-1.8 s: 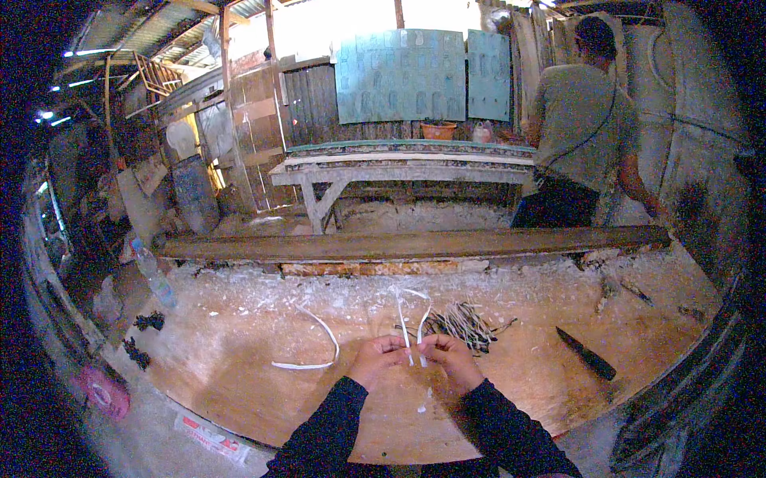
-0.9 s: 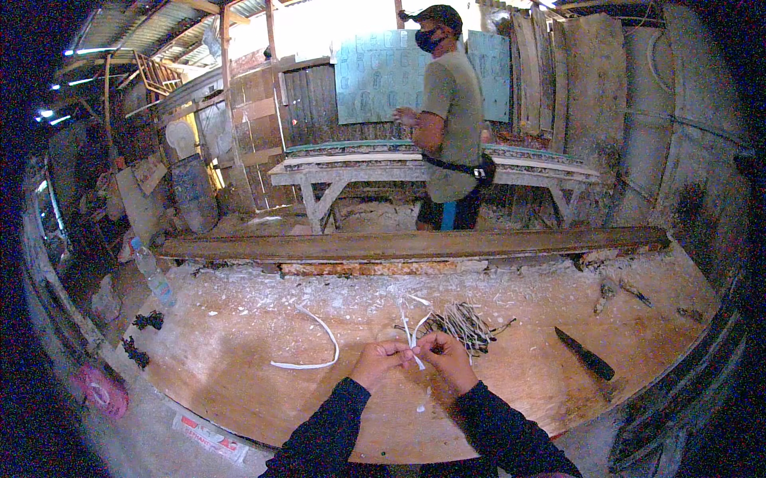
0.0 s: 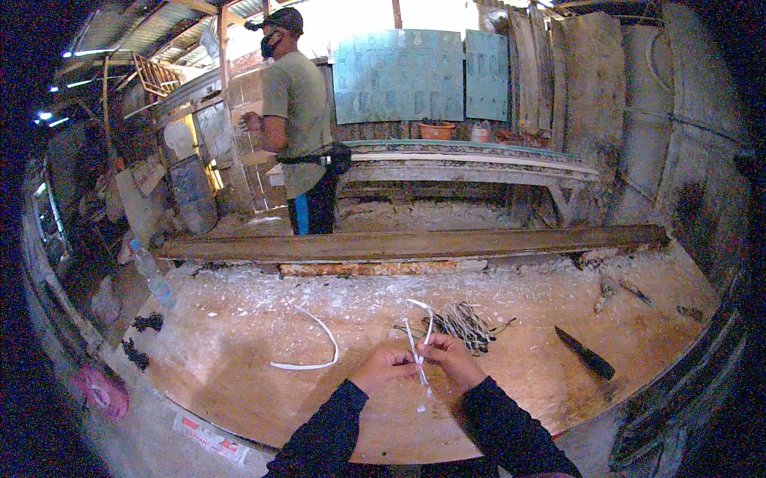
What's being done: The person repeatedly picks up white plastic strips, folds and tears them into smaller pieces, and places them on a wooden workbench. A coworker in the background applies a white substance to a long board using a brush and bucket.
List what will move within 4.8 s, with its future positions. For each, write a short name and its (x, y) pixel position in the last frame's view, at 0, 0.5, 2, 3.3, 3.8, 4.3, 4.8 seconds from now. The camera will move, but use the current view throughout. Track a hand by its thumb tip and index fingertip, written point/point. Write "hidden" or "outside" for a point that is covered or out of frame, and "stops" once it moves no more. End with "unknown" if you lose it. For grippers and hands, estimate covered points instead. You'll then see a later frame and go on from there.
white plastic strip: (420, 343) (441, 358) (395, 334) (380, 327) (403, 327) (422, 323) (425, 328)
left hand: (419, 367)/(418, 370) (424, 393)/(423, 391) (406, 347)/(408, 350) (408, 354)/(404, 348) (406, 352)/(393, 350) (400, 354)/(391, 347) (408, 352)/(399, 344)
right hand: (422, 348)/(418, 348) (462, 319)/(462, 322) (421, 347)/(420, 347) (419, 348)/(417, 350) (419, 357)/(419, 352) (418, 366)/(410, 358) (418, 352)/(419, 349)

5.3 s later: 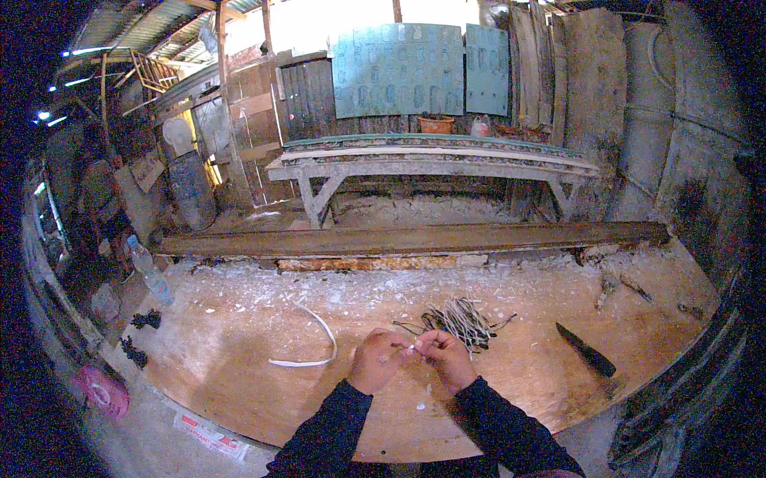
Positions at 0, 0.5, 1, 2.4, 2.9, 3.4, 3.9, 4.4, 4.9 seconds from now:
white plastic strip: (413, 348) (419, 327) (409, 346) (404, 361) (403, 365) (420, 337) (417, 334) (404, 343) (424, 341)
left hand: (408, 351)/(404, 344) (407, 348)/(398, 338) (404, 345)/(398, 337) (405, 349)/(405, 349) (396, 339)/(393, 337) (414, 354)/(413, 343) (391, 336)/(392, 330) (396, 339)/(387, 319) (408, 361)/(408, 340)
right hand: (419, 344)/(419, 343) (416, 350)/(415, 344) (411, 350)/(412, 348) (412, 351)/(413, 344) (414, 351)/(422, 347) (438, 328)/(437, 316) (447, 324)/(445, 323) (426, 346)/(429, 333) (444, 322)/(442, 321)

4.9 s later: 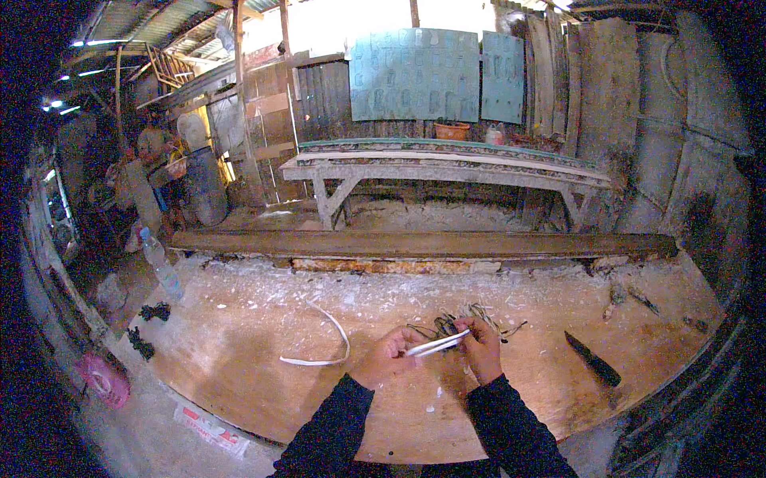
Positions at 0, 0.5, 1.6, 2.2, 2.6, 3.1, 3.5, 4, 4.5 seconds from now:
white plastic strip: (437, 344) (405, 339) (442, 354) (421, 333) (402, 355) (429, 348) (448, 359) (426, 337) (398, 351)
left hand: (421, 364)/(421, 343) (383, 326)/(378, 323) (425, 377)/(422, 375) (394, 330)/(390, 331) (378, 327)/(378, 328) (407, 350)/(407, 350) (425, 386)/(425, 384) (398, 338)/(392, 339) (380, 328)/(374, 327)
right hand: (458, 326)/(456, 326) (436, 357)/(432, 355) (463, 333)/(467, 332) (451, 338)/(452, 337) (426, 377)/(416, 374) (439, 346)/(445, 345) (461, 331)/(463, 329) (452, 338)/(452, 337) (424, 381)/(416, 374)

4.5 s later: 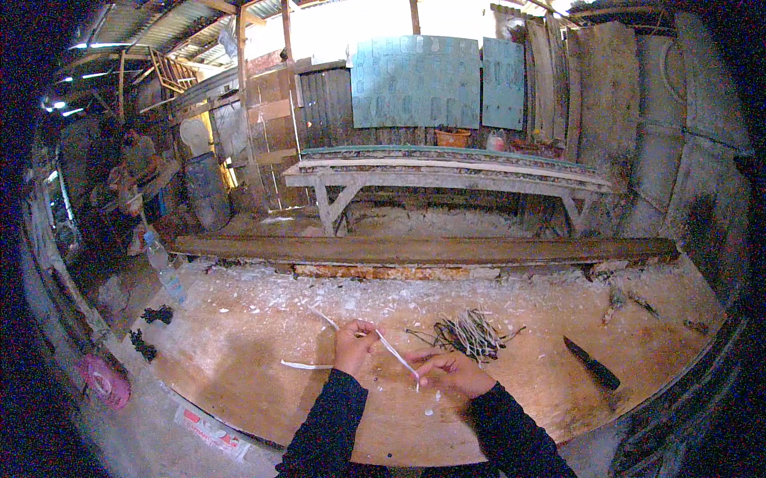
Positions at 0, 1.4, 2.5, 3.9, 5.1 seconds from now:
white plastic strip: (397, 355) (394, 347) (447, 357) (441, 352) (400, 359)
left hand: (380, 332)/(374, 332) (379, 326)/(372, 329) (431, 385)/(426, 383) (426, 370)/(419, 370) (388, 337)/(380, 339)
right hand: (423, 384)/(415, 377) (421, 374)/(415, 369) (461, 335)/(466, 332) (453, 343)/(461, 341) (418, 390)/(411, 382)

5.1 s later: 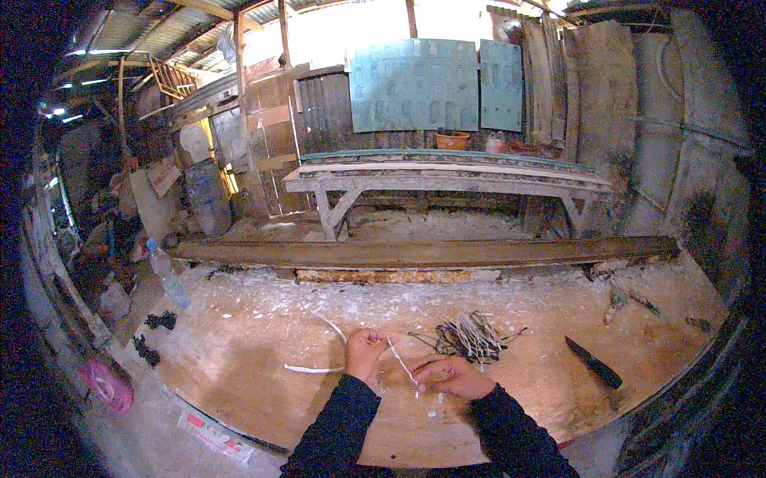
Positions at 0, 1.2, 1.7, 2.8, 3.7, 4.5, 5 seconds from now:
white plastic strip: (402, 362) (445, 357) (390, 356) (442, 361) (439, 341) (413, 354) (451, 351)
left hand: (391, 340)/(383, 342) (432, 376)/(424, 375) (383, 332)/(373, 337) (433, 378)/(430, 378) (415, 351)/(415, 352) (394, 339)/(391, 337) (434, 368)/(432, 366)
right hand: (421, 392)/(413, 384) (461, 340)/(462, 335) (415, 387)/(406, 380) (455, 345)/(457, 344) (465, 333)/(468, 331) (433, 374)/(432, 372) (464, 336)/(471, 338)

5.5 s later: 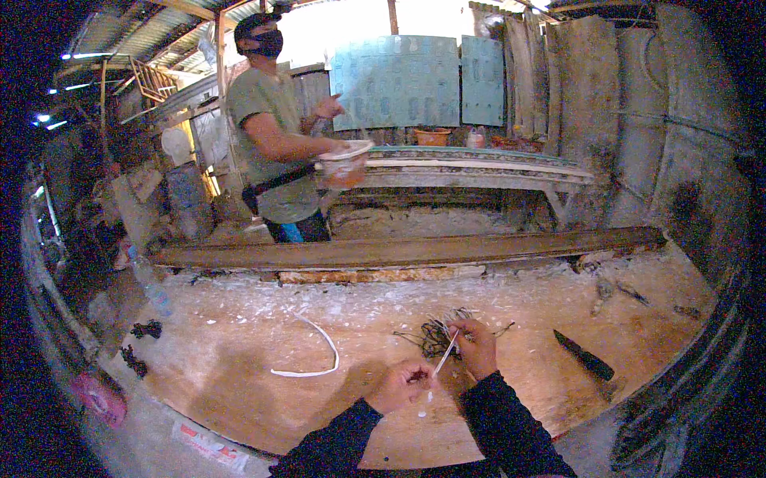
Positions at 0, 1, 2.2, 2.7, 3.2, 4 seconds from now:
white plastic strip: (445, 355) (416, 341) hidden hidden hidden hidden
white plastic strip: (336, 357) (336, 357) (394, 344) (423, 321) (429, 318) (405, 331)
left hand: (433, 378)/(432, 377) (362, 336)/(356, 332) (389, 348)/(390, 349) (410, 366)/(410, 361) (412, 366)/(414, 365) (408, 358)/(408, 358)
right hand: (453, 331)/(455, 330) (434, 351)/(437, 350) (421, 356)/(417, 349) (417, 360)/(414, 358) (418, 362)/(421, 362) (417, 366)/(423, 366)

